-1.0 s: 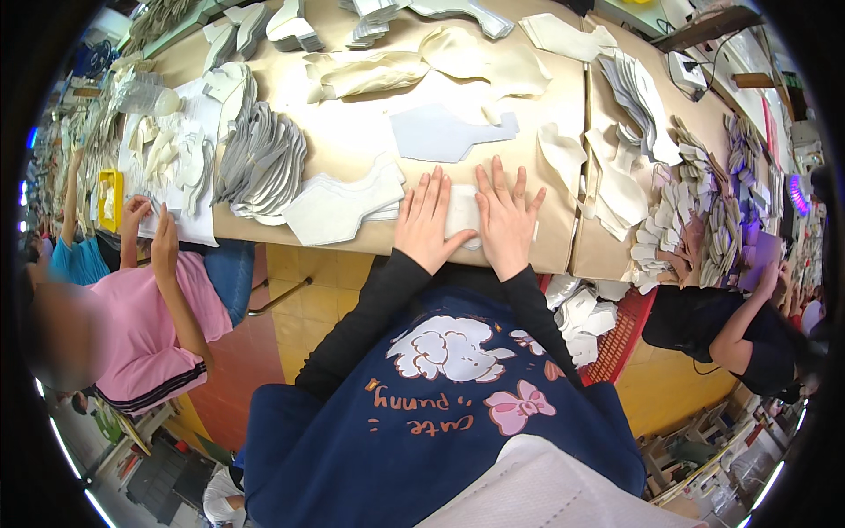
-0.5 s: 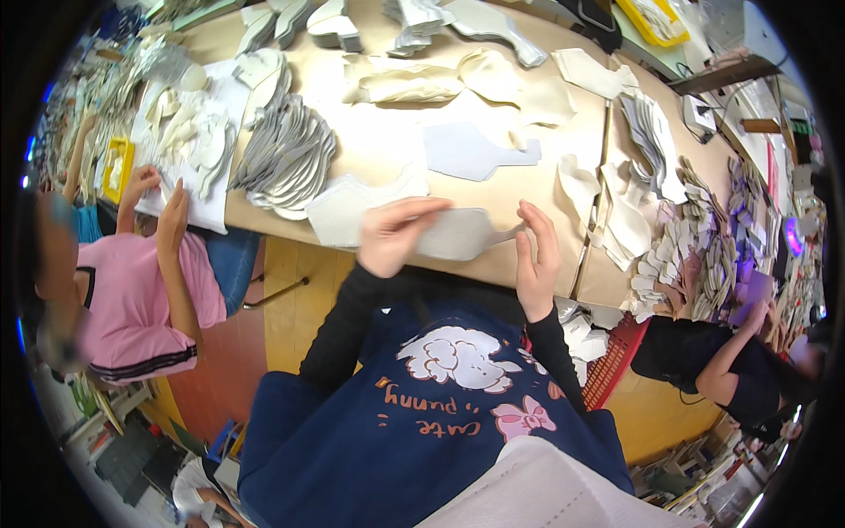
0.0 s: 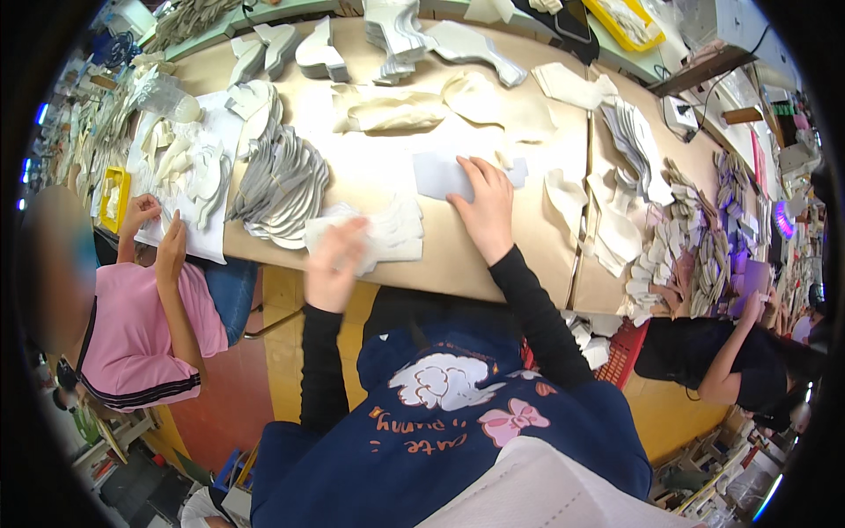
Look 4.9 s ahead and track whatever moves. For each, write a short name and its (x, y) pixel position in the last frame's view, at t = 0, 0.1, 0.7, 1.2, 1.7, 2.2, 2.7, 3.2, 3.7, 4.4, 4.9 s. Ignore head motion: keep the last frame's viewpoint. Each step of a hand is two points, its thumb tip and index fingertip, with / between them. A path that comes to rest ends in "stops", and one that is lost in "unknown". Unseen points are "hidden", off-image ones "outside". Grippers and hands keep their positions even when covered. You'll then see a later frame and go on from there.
blue-grey fabric shoe panel: (454, 177) (452, 172) (494, 251) (484, 237) (484, 237) hidden hidden hidden hidden hidden hidden
cream fabric shoe panel: (565, 199) (565, 199) (565, 199) (517, 282) (491, 279) (483, 254) stops
left hand: (355, 248)/(360, 227) (392, 263)/(409, 249) (445, 262)/(463, 249) (474, 284)/(503, 274) (466, 272)/(473, 242) (440, 252)/(443, 235) (443, 250)/(446, 236) (459, 257)/(457, 241) (459, 257)/(464, 231) unknown
right hand: (453, 196)/(464, 159) (454, 199)/(467, 160) (567, 208)/(584, 186) (521, 254)/(518, 240) (483, 280)/(475, 257) (481, 256)/(476, 236) (483, 256)/(478, 237) (483, 257)/(477, 235) (479, 254)/(475, 230) (481, 257)/(475, 230) (524, 267)/(520, 257)

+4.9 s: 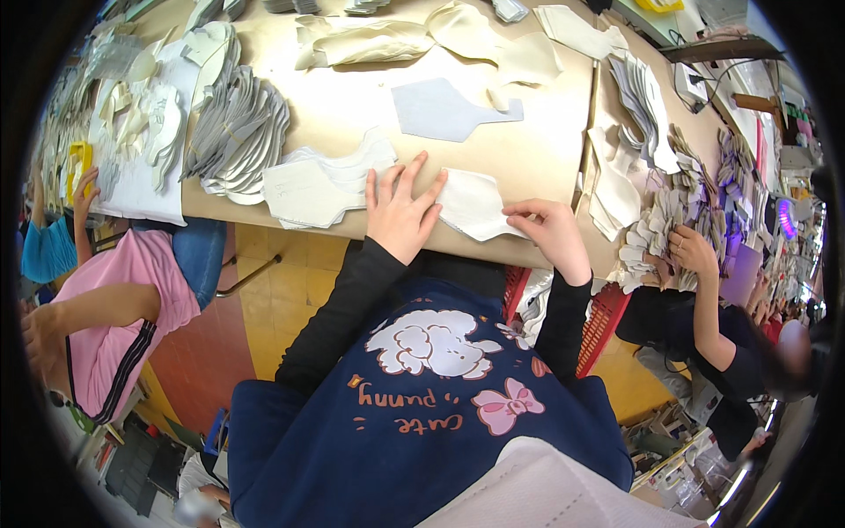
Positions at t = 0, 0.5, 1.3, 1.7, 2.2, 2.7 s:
left hand: (435, 207)/(446, 174) (481, 217)/(492, 191) (482, 234)/(510, 216) (506, 253)/(532, 226) (498, 258)/(525, 216) (479, 233)/(502, 193)
right hand: (511, 221)/(508, 210) (509, 218)/(509, 210) (536, 229)/(539, 214) (534, 227)/(538, 214) (519, 239)/(539, 205) (517, 221)/(538, 195)

